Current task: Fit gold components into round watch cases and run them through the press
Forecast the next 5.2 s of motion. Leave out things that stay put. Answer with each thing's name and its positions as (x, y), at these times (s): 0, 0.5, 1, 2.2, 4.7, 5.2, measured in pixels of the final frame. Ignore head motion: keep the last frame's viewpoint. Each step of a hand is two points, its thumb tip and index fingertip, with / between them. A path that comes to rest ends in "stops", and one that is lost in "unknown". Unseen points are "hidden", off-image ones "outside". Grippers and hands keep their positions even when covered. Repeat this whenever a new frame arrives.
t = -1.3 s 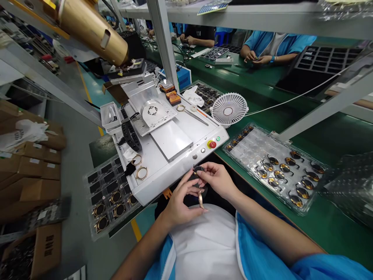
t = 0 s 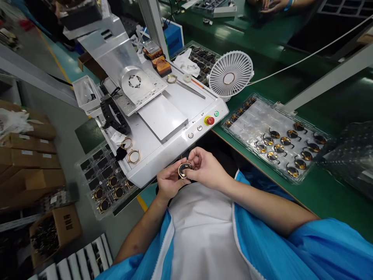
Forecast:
gold watch case ring: (185, 170) (184, 168) (186, 168) (176, 160) hidden hidden
gold watch case ring: (113, 181) (113, 181) (113, 181) (113, 181) (113, 181) (109, 189)
round black watch display with gold flex: (185, 170) (185, 168) (187, 167) (176, 160) hidden hidden
left hand: (191, 182)/(179, 163) (190, 181)/(178, 161) (190, 177)/(180, 162) (185, 167)/(164, 148) (152, 175)/(153, 172) (117, 188)/(117, 184)
right hand: (184, 172)/(190, 161) (181, 172)/(190, 159) (180, 171)/(193, 168) (176, 162)/(184, 162) unknown

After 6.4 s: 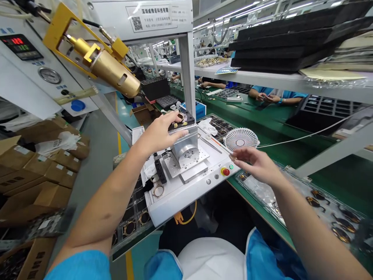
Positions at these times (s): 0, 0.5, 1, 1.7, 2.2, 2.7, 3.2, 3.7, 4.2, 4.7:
gold watch case ring: (234, 156) (242, 177) (228, 184) (212, 208) (209, 213) (222, 225) (204, 225) (197, 216) (213, 221) (213, 224)
round black watch display with gold flex: (293, 198) (293, 198) (293, 198) (293, 198) (293, 194) (232, 193) (212, 201) (203, 193) (205, 188) (214, 193)
left hand: (185, 131)/(183, 124) (187, 136)/(185, 121) (186, 150)/(179, 125) (211, 214)/(210, 200) (212, 214)/(208, 202) (226, 240)/(221, 201) (204, 238)/(207, 199) (197, 224)/(199, 194) (218, 234)/(209, 195) (219, 238)/(213, 201)
right hand: (232, 161)/(232, 154) (240, 178)/(241, 174) (227, 186)/(226, 168) (211, 225)/(211, 198) (294, 198)/(291, 194) (234, 195)/(237, 198) (213, 199)/(207, 201) (205, 163)/(209, 164) (206, 197)/(204, 189) (211, 196)/(210, 193)

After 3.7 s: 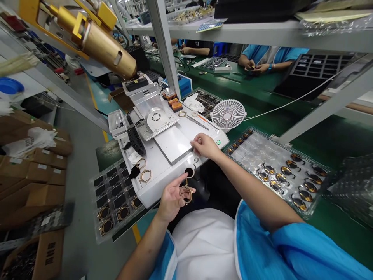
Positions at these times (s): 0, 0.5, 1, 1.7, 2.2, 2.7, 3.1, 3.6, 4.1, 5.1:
gold watch case ring: (185, 194) (201, 195) (201, 198) (189, 186) (190, 188) (191, 189) (190, 188) (183, 184) (186, 181) hidden
round black watch display with gold flex: (189, 172) (191, 166) (200, 168) (196, 181) (193, 185) (194, 186) (193, 185) (184, 183) (185, 180) hidden
left hand: (183, 202)/(186, 174) (206, 205)/(196, 173) (207, 209)/(199, 178) (191, 195)/(185, 179) (194, 201)/(185, 181) (194, 200)/(185, 181) (193, 197)/(185, 181) (187, 191)/(177, 173) (194, 190)/(177, 169) (193, 201)/(194, 195)
right hand: (191, 142)/(195, 143) (192, 175)/(190, 168) (196, 174)/(197, 171) (193, 185)/(200, 184) (190, 190)/(195, 180) (186, 191)/(195, 181) (184, 189)/(196, 188) (189, 139)/(198, 143) (184, 182)/(193, 182) unknown

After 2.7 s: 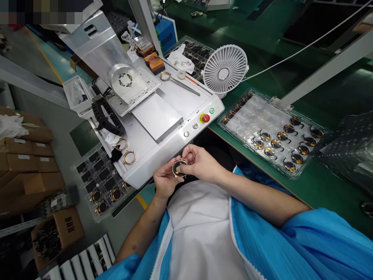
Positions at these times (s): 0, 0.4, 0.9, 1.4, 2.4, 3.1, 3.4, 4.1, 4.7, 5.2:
gold watch case ring: (180, 169) (179, 168) (171, 165) (174, 161) hidden hidden hidden hidden hidden hidden
gold watch case ring: hidden hidden hidden outside outside outside (43, 4) (181, 64) (211, 135) (191, 160)
gold watch case ring: (126, 184) (126, 184) (126, 184) (126, 184) (126, 184) (128, 189) (108, 184) (77, 16) outside outside
round black watch display with gold flex: (180, 168) (180, 167) (171, 164) (174, 161) hidden hidden hidden hidden hidden hidden
left hand: (184, 179)/(172, 161) (184, 176)/(173, 161) (176, 171)/(162, 153) (184, 169)/(162, 148) (184, 180)/(184, 174) (132, 189)/(135, 185) (115, 188)/(115, 190) (99, 33)/(98, 41) (128, 145)/(118, 131) (185, 170)/(183, 156)
right hand: (174, 172)/(184, 159) (170, 171)/(186, 167) (174, 111)/(185, 115) (170, 163)/(182, 161) unknown

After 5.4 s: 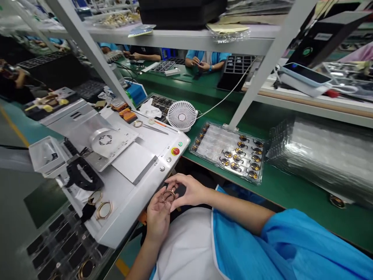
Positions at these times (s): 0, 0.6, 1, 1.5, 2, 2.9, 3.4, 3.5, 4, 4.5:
gold watch case ring: (168, 197) (170, 204) (169, 206) (170, 214) (150, 216) (165, 217) (167, 220) (158, 215) stops
round black watch display with gold flex: (228, 154) (225, 153) (227, 152) (169, 187) (156, 191) (162, 187) (163, 189) (163, 190) (158, 209) (159, 210)
left hand: (168, 201)/(166, 188) (172, 204)/(168, 194) (171, 207)/(166, 198) (179, 228)/(168, 192) (153, 224)/(157, 193) (180, 225)/(163, 195) (178, 227)/(161, 195) (170, 223)/(155, 197) (165, 222)/(152, 204) (167, 222)/(153, 204)
right hand: (168, 214)/(163, 184) (228, 154)/(228, 157) (229, 155)/(227, 152) (169, 188)/(162, 183) (156, 177)/(160, 177) (156, 191)/(160, 188) (159, 195)/(166, 190) (159, 196)/(167, 191) (155, 215)/(162, 202) (156, 216)/(161, 201)

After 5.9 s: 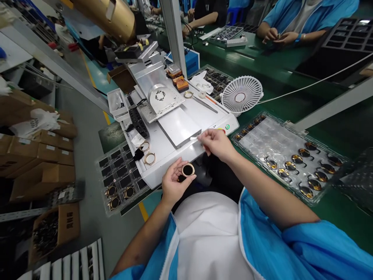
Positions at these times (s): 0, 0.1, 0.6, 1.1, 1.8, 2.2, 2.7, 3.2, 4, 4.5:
gold watch case ring: hidden hidden (150, 60) (150, 60) (150, 60) (150, 60) (150, 60) (156, 60) (232, 113) (231, 154)
gold watch case ring: (111, 191) (111, 191) (111, 191) (111, 191) (111, 191) (108, 195) (112, 183) (119, 160) (143, 54) (156, 45)
left hand: (194, 177)/(182, 159) (195, 176)/(181, 157) (196, 175)/(184, 157) (206, 175)/(202, 160) (185, 180)/(184, 169) (124, 193)/(114, 189) (119, 183)/(118, 184) (119, 171)/(122, 178) (149, 58)/(145, 72) (160, 51)/(153, 69)
right hand: (193, 140)/(201, 143) (189, 159)/(198, 160) (192, 168)/(197, 169) (263, 159)/(264, 160) (267, 170)/(268, 161) (214, 178)/(212, 172) (215, 166)/(212, 162) (158, 67)/(146, 63) (233, 119)/(231, 109) (233, 157)/(230, 151)

